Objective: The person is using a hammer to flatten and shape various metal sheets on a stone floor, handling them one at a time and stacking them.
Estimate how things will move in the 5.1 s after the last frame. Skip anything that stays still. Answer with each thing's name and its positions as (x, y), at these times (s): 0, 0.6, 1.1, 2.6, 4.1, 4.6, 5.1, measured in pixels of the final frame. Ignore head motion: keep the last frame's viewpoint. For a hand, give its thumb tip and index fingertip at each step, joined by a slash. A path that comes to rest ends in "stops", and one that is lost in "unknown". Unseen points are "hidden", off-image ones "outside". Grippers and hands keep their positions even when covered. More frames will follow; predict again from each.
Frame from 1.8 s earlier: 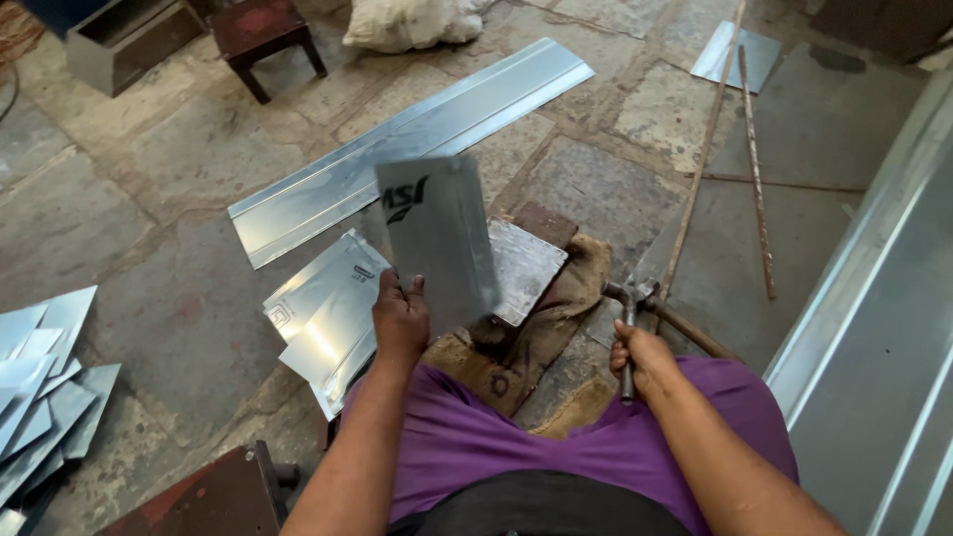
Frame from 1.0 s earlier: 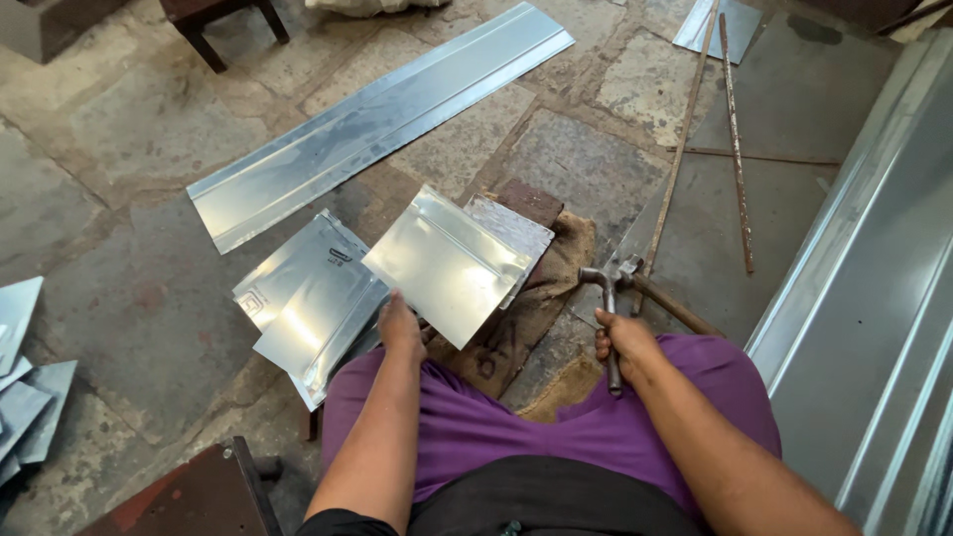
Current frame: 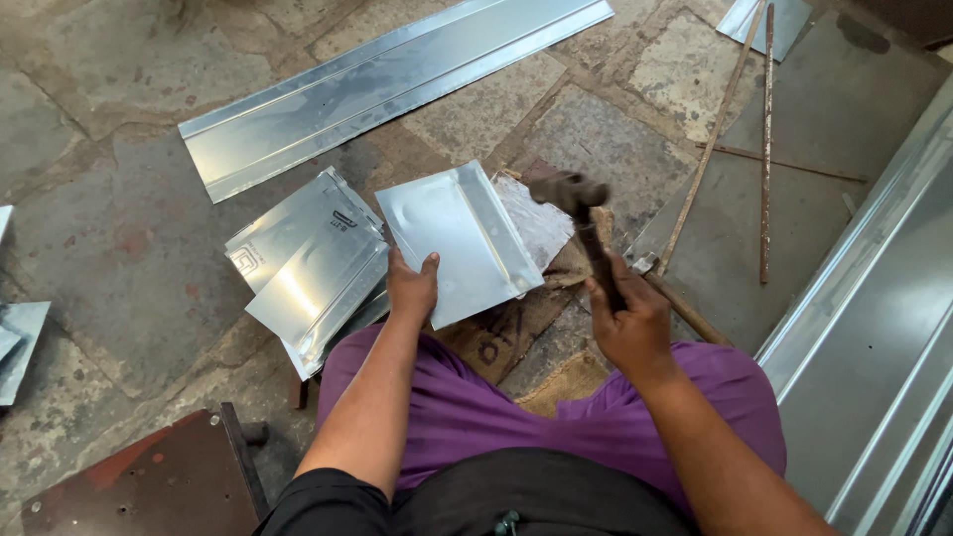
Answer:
ball-peen hammer with metal handle: (588, 235) (611, 230) (695, 130) (555, 239) (638, 320) (630, 317) (629, 314)
small metal sheet with JSW logo: (459, 243) (463, 250) (470, 258) (470, 278) (483, 250) (501, 242) (484, 235)
left hand: (434, 256)/(405, 246) (436, 261)/(407, 249) (441, 268)/(416, 252) (441, 286)/(416, 268) (454, 239)/(445, 243) (455, 224)/(456, 213) (455, 272)/(445, 282)
right hand: (590, 288)/(603, 255) (594, 281)/(609, 251) (653, 210)/(676, 168) (559, 250)/(567, 229) (630, 302)/(631, 312) (624, 296)/(627, 311) (620, 297)/(623, 311)

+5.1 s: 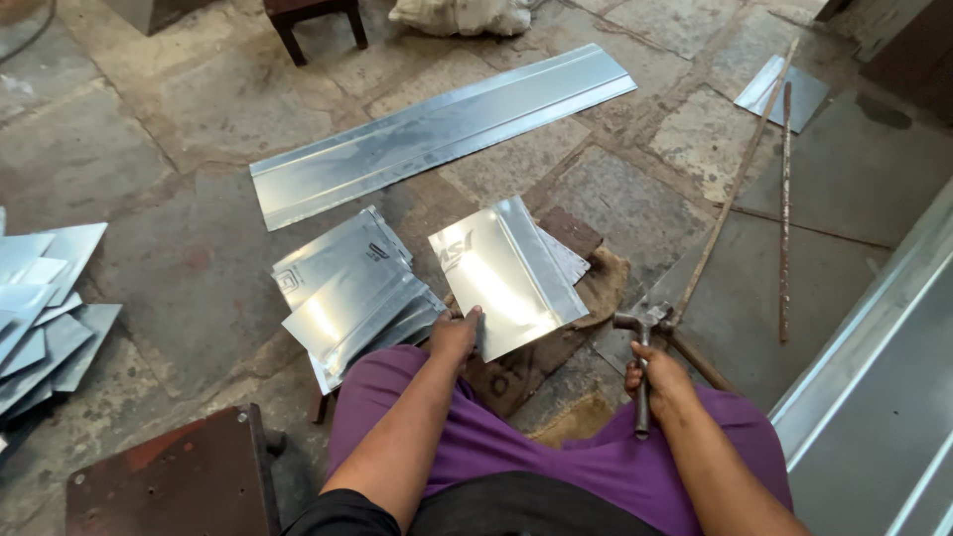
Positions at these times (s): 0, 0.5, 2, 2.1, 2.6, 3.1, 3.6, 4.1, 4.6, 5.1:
ball-peen hammer with metal handle: (643, 362) (645, 343) (577, 266) (598, 225) (592, 265) (802, 202) (666, 177) (588, 267) (607, 277) (741, 210)
small metal sheet with JSW logo: (506, 277) (522, 303) (526, 302) (527, 303) (530, 301) (527, 297) (526, 292) (526, 293) (522, 279) (513, 270)
left hand: (478, 309)/(467, 318) (485, 328)/(481, 328) (495, 316)/(471, 323) (493, 315)/(471, 322) (491, 317)/(479, 317) (484, 315)/(478, 316) (480, 312)/(472, 312) (478, 309)/(472, 316) (475, 298)/(472, 307) (467, 290)/(467, 294)
right hand: (634, 345)/(638, 358) (630, 342)/(634, 337) (590, 287)/(600, 261) (604, 269)/(619, 240) (598, 293)/(603, 270) (688, 251)/(687, 249) (648, 249)/(663, 227) (592, 298)/(603, 276) (597, 304)/(604, 292) (655, 273)/(669, 250)

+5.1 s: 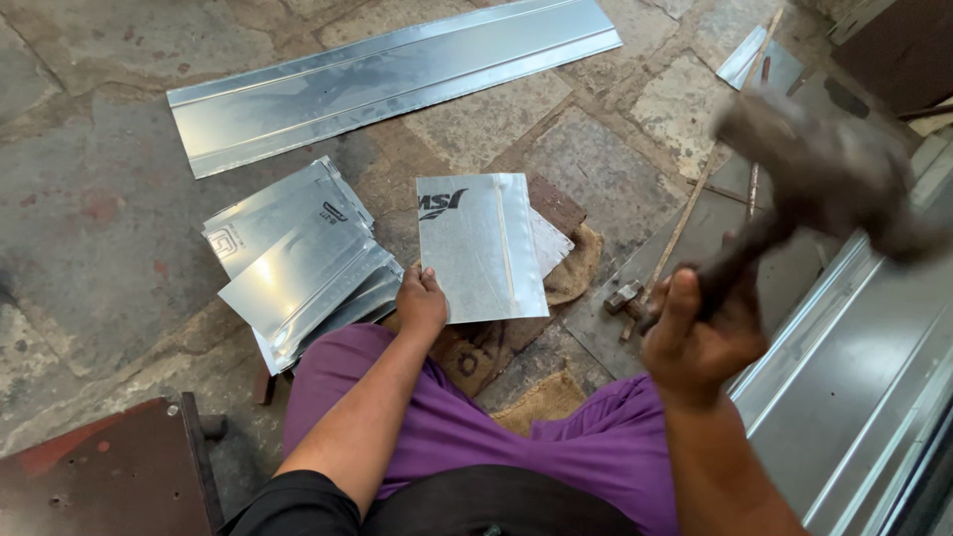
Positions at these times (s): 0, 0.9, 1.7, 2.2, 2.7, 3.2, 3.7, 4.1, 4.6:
ball-peen hammer with metal handle: (774, 223) (535, 282) (552, 273) (567, 311) (585, 324) (614, 337) (608, 320) (726, 241) (551, 233)
small metal sheet with JSW logo: (479, 247) (476, 240) (476, 236) (471, 239) (462, 243) (489, 267) (493, 266) (480, 282) (485, 281)
left hand: (428, 268)/(427, 271) (425, 262)/(421, 269) (423, 256)/(415, 262) (423, 260)/(411, 265) (414, 257)/(417, 268) (419, 225)/(412, 209) (459, 291)/(433, 308) (449, 312)/(423, 310) (456, 311)/(418, 298)
right hand: (666, 285)/(681, 258) (554, 305)/(565, 285) (563, 321)/(577, 294) (570, 343)/(571, 326) (579, 334)/(580, 339) (602, 335)/(605, 341) (591, 340)/(593, 328) (661, 304)/(722, 269) (563, 282)/(573, 249)

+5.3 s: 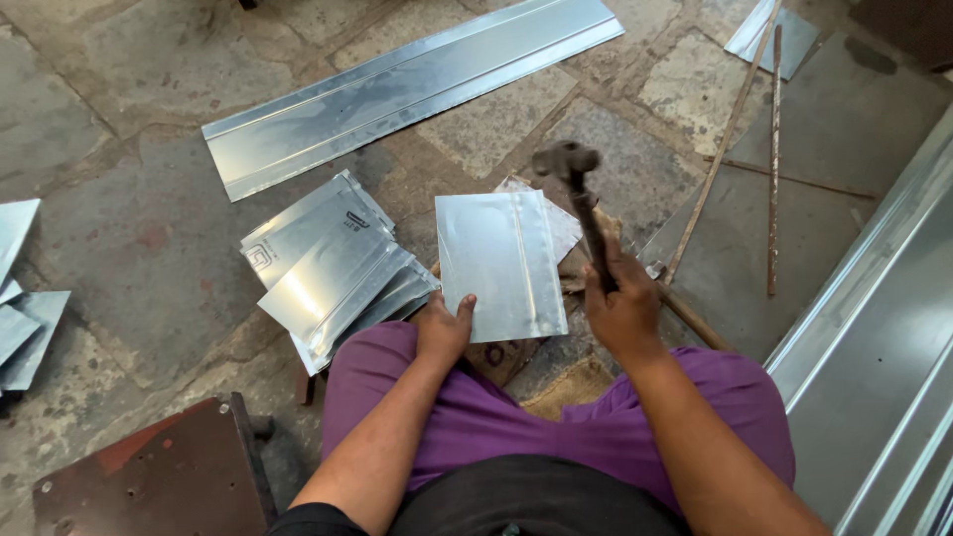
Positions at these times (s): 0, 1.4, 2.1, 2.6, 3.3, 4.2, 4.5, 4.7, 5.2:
ball-peen hammer with metal handle: (584, 208) (552, 253) (574, 226) (564, 250) (597, 245) (584, 298) (578, 256) (573, 243) (578, 238)
small metal sheet with JSW logo: (499, 266) (489, 253) (483, 251) (481, 245) (477, 240) (438, 250) (330, 250) outside outside
left hand: (472, 298)/(449, 299) (462, 285)/(443, 290) (457, 279)/(441, 285) (450, 275)/(437, 276) (447, 268)/(435, 279) (384, 279)/(396, 289) (232, 300)/(247, 297) outside (177, 331)/(198, 330)
right hand: (589, 274)/(604, 237) (571, 300)/(573, 258) (593, 283)/(605, 244) (583, 305)/(588, 273) (601, 307)/(614, 270) (586, 326)/(584, 301) (579, 299)/(590, 258) (579, 290)/(596, 241) (583, 299)/(593, 258)

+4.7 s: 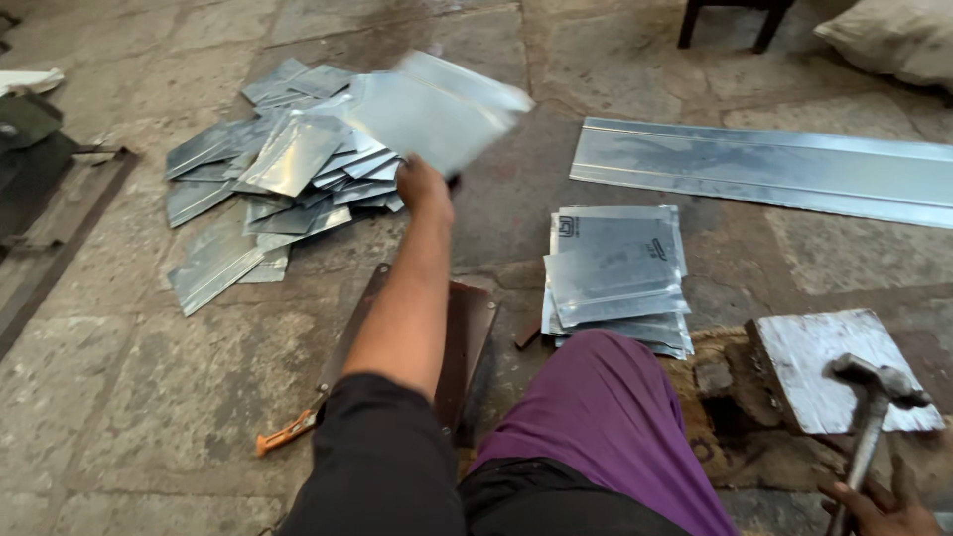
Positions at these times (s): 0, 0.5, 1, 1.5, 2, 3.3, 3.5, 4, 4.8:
ball-peen hammer with metal handle: (870, 429) (884, 428) (859, 416) (854, 421) (846, 426) (846, 426) (846, 426) (846, 426) outside
small metal sheet with JSW logo: (439, 113) (399, 93) (399, 93) (399, 93) (399, 93) hidden hidden hidden hidden
small ridged metal sheet with small stamp: (614, 280) (614, 280) (616, 267) (624, 256) (667, 270) (934, 448) (902, 446) (795, 384) (782, 370)
left hand: (416, 153)/(426, 162) (496, 237)/(505, 246) (567, 298)/(565, 313) (592, 297)/(590, 302) (639, 284)/(635, 285) (772, 452)/(738, 449) (761, 389)/(728, 351) (694, 366)/(682, 362) (710, 376)/(696, 335)
right hand: (838, 476)/(903, 450) (835, 487)/(884, 463) (818, 486)/(884, 474) (841, 484)/(900, 482) (931, 511)/outside (898, 477)/(885, 456) (860, 475)/(851, 452) (893, 444)/(915, 448) outside

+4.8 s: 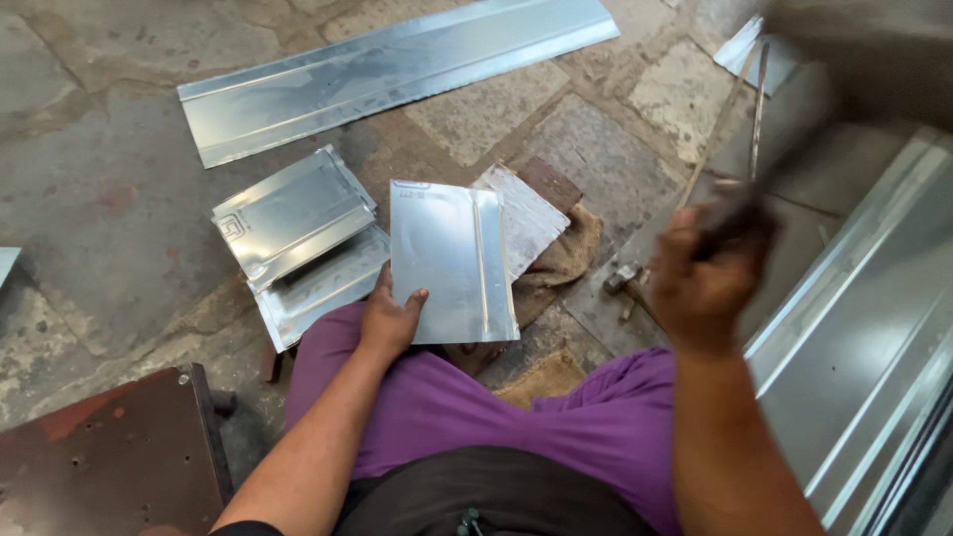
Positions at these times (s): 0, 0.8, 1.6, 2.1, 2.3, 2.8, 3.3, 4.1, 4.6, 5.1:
ball-peen hammer with metal handle: (804, 141) (768, 65) (823, 146) (776, 41) (801, 175) (817, 65) (573, 178) (718, 111) (551, 247) (811, 267)
right hand: (672, 227)/(699, 209) (666, 208)/(676, 175) (675, 240)/(677, 210) (701, 189)/(692, 176) (665, 249)/(663, 224) (732, 174)/(725, 161) (588, 252)/(602, 230) (658, 239)/(676, 209) (560, 259)/(569, 228) (681, 267)/(702, 240)

